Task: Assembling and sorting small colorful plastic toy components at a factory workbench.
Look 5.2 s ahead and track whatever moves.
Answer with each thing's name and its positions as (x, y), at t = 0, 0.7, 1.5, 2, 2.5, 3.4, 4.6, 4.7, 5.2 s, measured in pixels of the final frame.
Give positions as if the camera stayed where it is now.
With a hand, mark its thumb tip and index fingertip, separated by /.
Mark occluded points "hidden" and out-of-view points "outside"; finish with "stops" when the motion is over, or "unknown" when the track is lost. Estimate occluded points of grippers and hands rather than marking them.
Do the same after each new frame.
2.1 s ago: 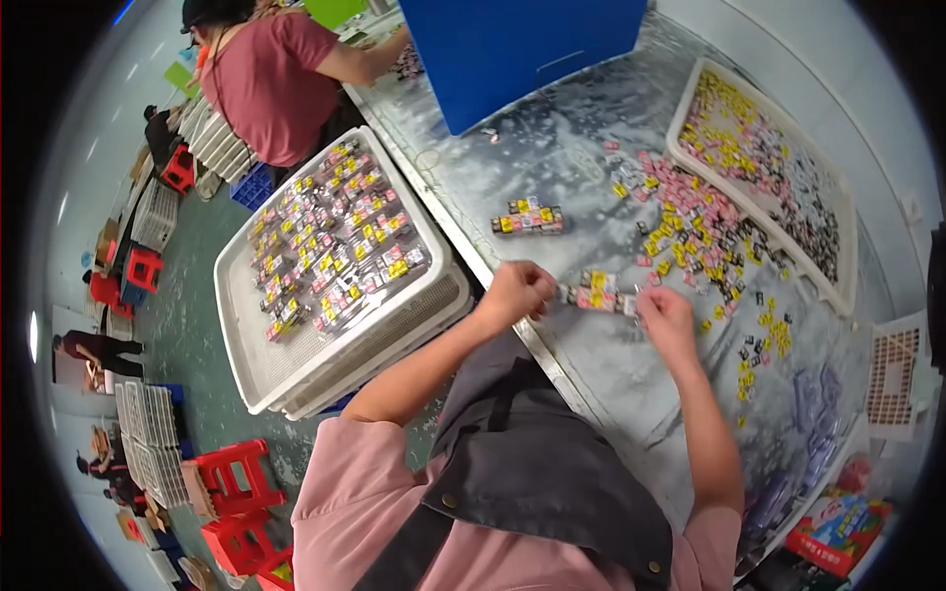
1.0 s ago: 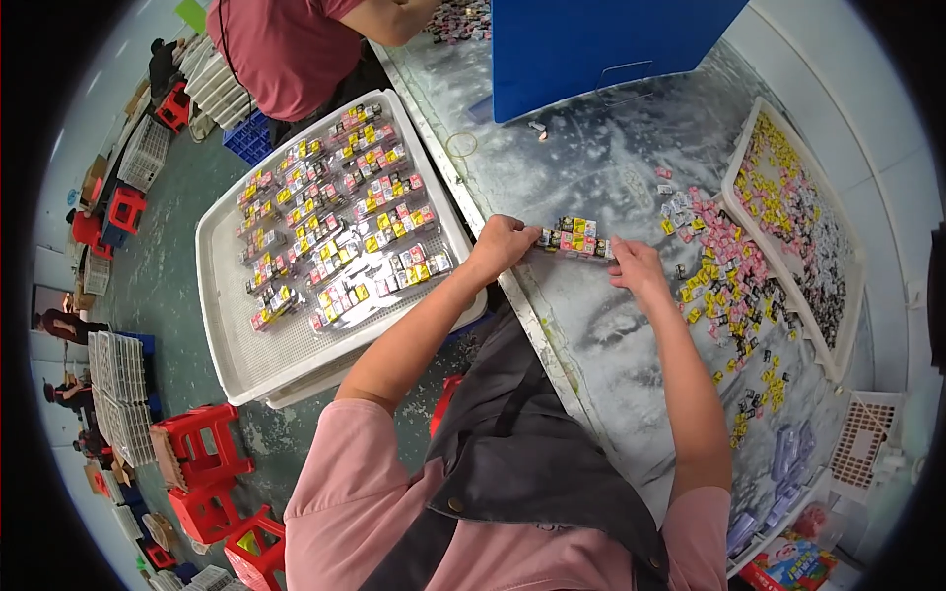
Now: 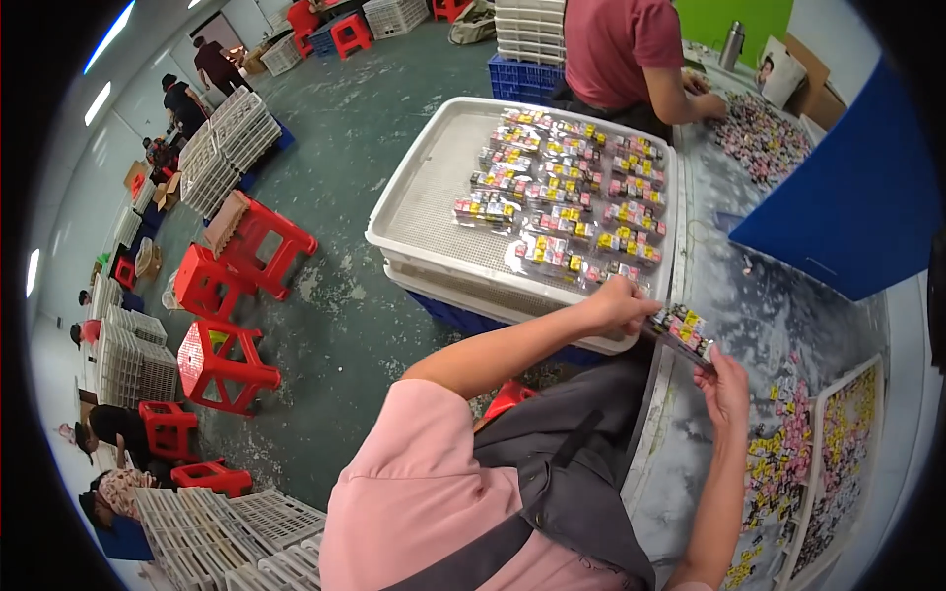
clear pack of colorful toy pieces: (684, 332) (446, 220) (459, 234) (468, 237) (486, 244) stops
second clear pack of colorful toy pieces: (680, 340) (464, 234) (474, 249) hidden hidden hidden hidden hidden hidden
left hand: (661, 306)/(645, 319) (445, 216)/(442, 228) (453, 237)/(456, 244) (459, 239)/(456, 247) (467, 204)/(458, 188) (518, 237)/(497, 209) (480, 240)/(452, 213) (480, 240)/(453, 212) (636, 320)/(657, 285)
right hand: (717, 346)/(708, 353) (497, 236)/(506, 243) (486, 259)/(520, 247) (556, 371)/(555, 367) (614, 430)/(611, 421) (655, 513)/(653, 499) (659, 518)/(658, 507) (657, 521)/(655, 510) (640, 503)/(641, 491)

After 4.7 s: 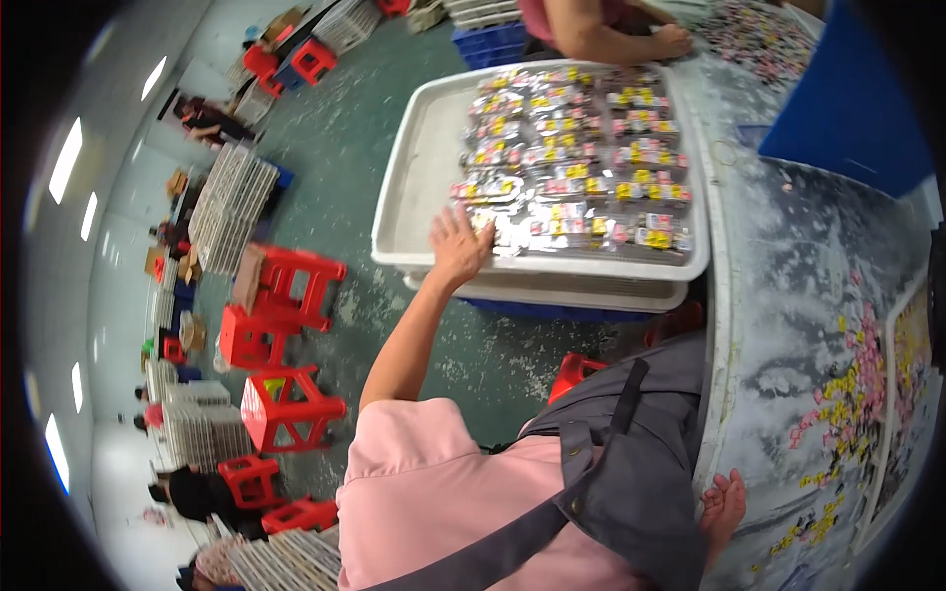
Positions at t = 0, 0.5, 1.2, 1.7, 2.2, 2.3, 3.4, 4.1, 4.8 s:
stack of clear plastic sleeves: hidden hidden hidden hidden hidden hidden (730, 568) (763, 493) (757, 503)
left hand: (490, 226)/(455, 205) (678, 271)/(691, 227) (449, 200)/(449, 178) (453, 202)/(453, 182) (497, 175)/(504, 149) (585, 177)/(596, 149) (748, 492)/(760, 480) (780, 475)/(761, 504) (774, 499)/(757, 513)
right hand: (739, 483)/(736, 470) (719, 470)/(719, 455) (740, 488)/(735, 469) (740, 489)/(735, 469) (729, 488)/(725, 471) (725, 482)/(721, 465) (711, 571)/(712, 576) (748, 498)/(755, 496) (749, 507)/(752, 504)

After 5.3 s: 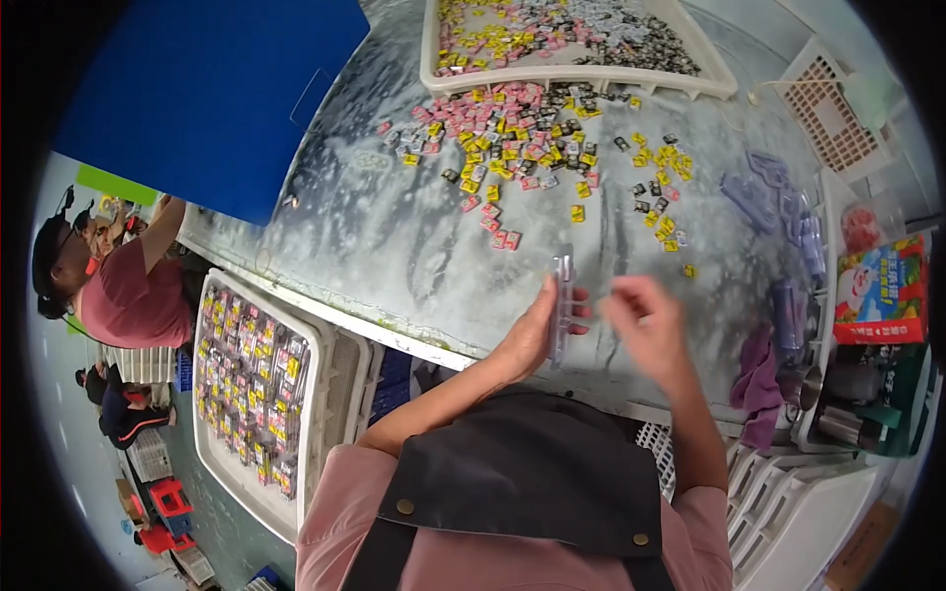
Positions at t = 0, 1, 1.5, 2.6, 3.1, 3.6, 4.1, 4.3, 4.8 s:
left hand: (541, 274)/(585, 287) (542, 287)/(583, 295) (541, 289)/(576, 287) (551, 298)/(578, 284) (551, 294)/(584, 291) (543, 291)/(552, 275) (547, 295)/(573, 276) (545, 295)/(575, 280) (545, 294)/(577, 283)
right hand: (605, 306)/(613, 285) (551, 328)/(556, 321) (554, 328)/(555, 321) (565, 296)/(569, 290) (571, 296)/(569, 292) (693, 286)/(697, 280) (558, 332)/(561, 321) stops

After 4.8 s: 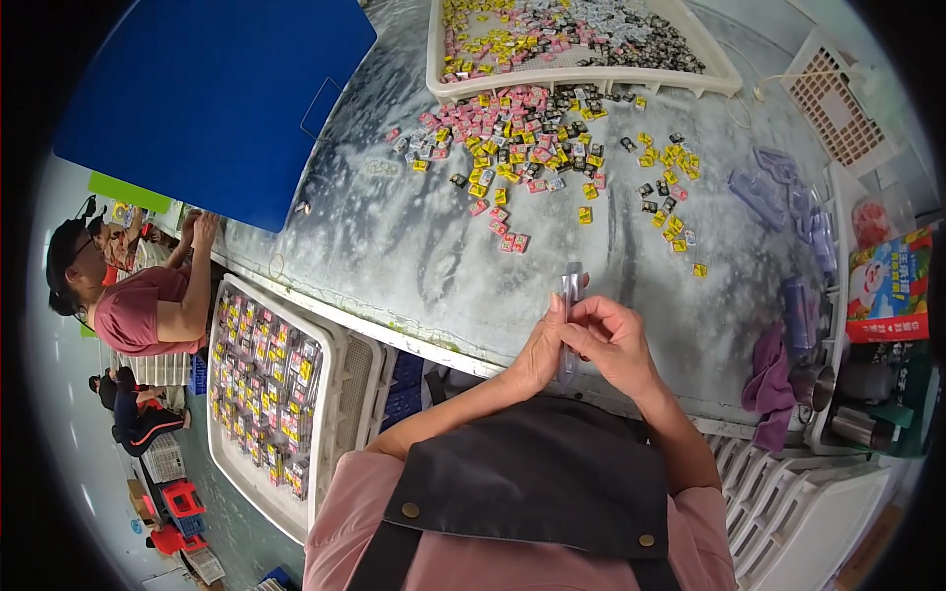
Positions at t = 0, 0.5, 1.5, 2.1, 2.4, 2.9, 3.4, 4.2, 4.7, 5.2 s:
stack of clear plastic sleeves: (569, 318) (568, 318) (570, 319) (569, 321) (569, 320) (569, 322) (569, 324) (545, 317) (561, 316) (560, 316)
left hand: (552, 294)/(585, 284) (553, 294)/(583, 284) (553, 294)/(588, 287) (554, 296)/(584, 286) (555, 297)/(584, 288) (556, 298)/(589, 290) (556, 298)/(588, 291) (539, 284)/(553, 273) (546, 289)/(574, 275) (545, 288)/(575, 277)
right hand: (565, 329)/(567, 325) (567, 330)/(565, 322) (571, 329)/(567, 325) (569, 329)/(567, 325) (570, 329)/(566, 325) (573, 328)/(567, 328) (573, 328)/(569, 330) (698, 244)/(701, 239) (563, 317)/(561, 309) (563, 319)/(560, 314)

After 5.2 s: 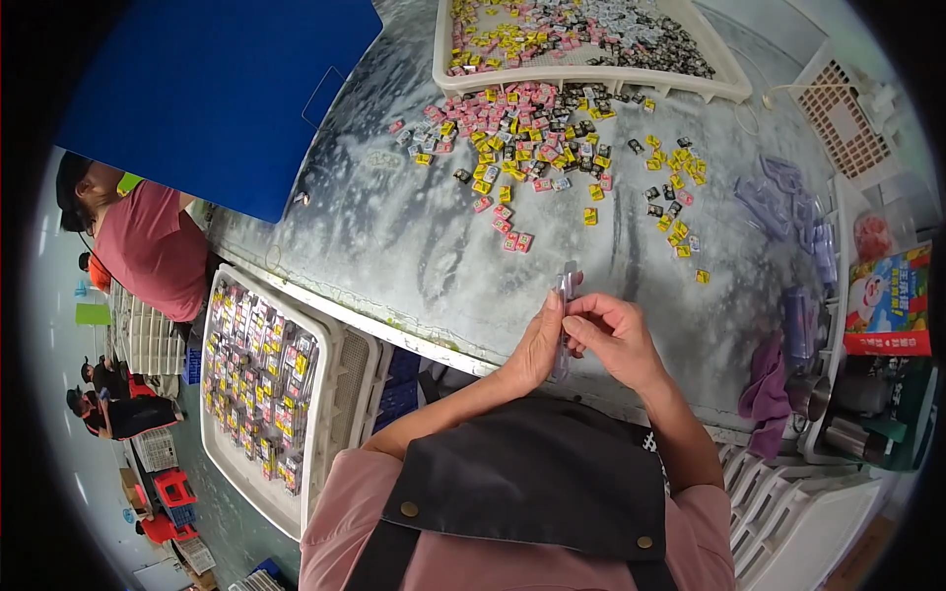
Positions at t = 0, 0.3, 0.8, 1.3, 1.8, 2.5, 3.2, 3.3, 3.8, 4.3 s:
left hand: (550, 290)/(579, 279) (567, 300)/(581, 278) (554, 294)/(566, 277) stops
right hand: (567, 322)/(563, 317) (569, 316)/(565, 314) (593, 320)/(601, 306) (564, 327)/(562, 319) (566, 326)/(562, 320) (559, 333)/(563, 325) (555, 341)/(563, 329) (555, 340)/(563, 328) (563, 319)/(568, 317) (576, 313)/(580, 306)

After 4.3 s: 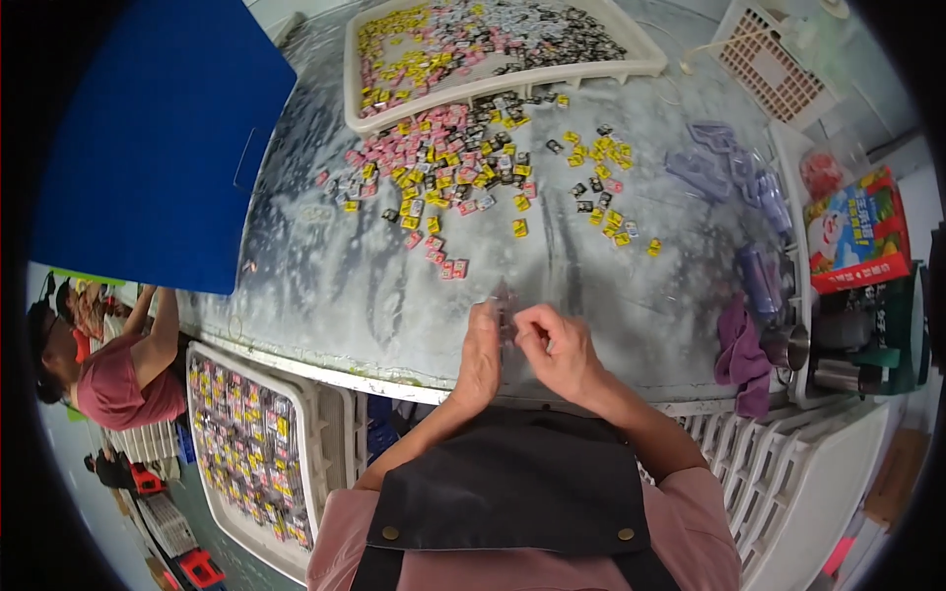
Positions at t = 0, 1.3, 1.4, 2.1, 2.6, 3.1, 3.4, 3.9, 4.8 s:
stack of clear plastic sleeves: (501, 322) (743, 257) (761, 252) (766, 297) (766, 297) hidden hidden hidden hidden
white mesh tray of loose colorful pieces: (495, 53) (495, 53) (495, 53) (495, 53) (495, 53) (499, 51) (500, 53) (473, 70) (485, 95)
left hand: (484, 318)/(502, 296) (488, 310)/(490, 296) (481, 310)/(483, 298) (406, 205)/(390, 179) (409, 182)/(402, 167) (351, 94)/(351, 107) (377, 86)/(367, 96) (336, 109)/(328, 111) (333, 118)/(329, 131)
right hand: (523, 327)/(525, 320) (748, 252)/(751, 253) (777, 258)/(784, 261) (552, 181)/(554, 157) (533, 139)/(536, 145) (645, 78)/(642, 94) (648, 71)/(646, 82) (650, 82)/(646, 100) (658, 52)/(683, 64)

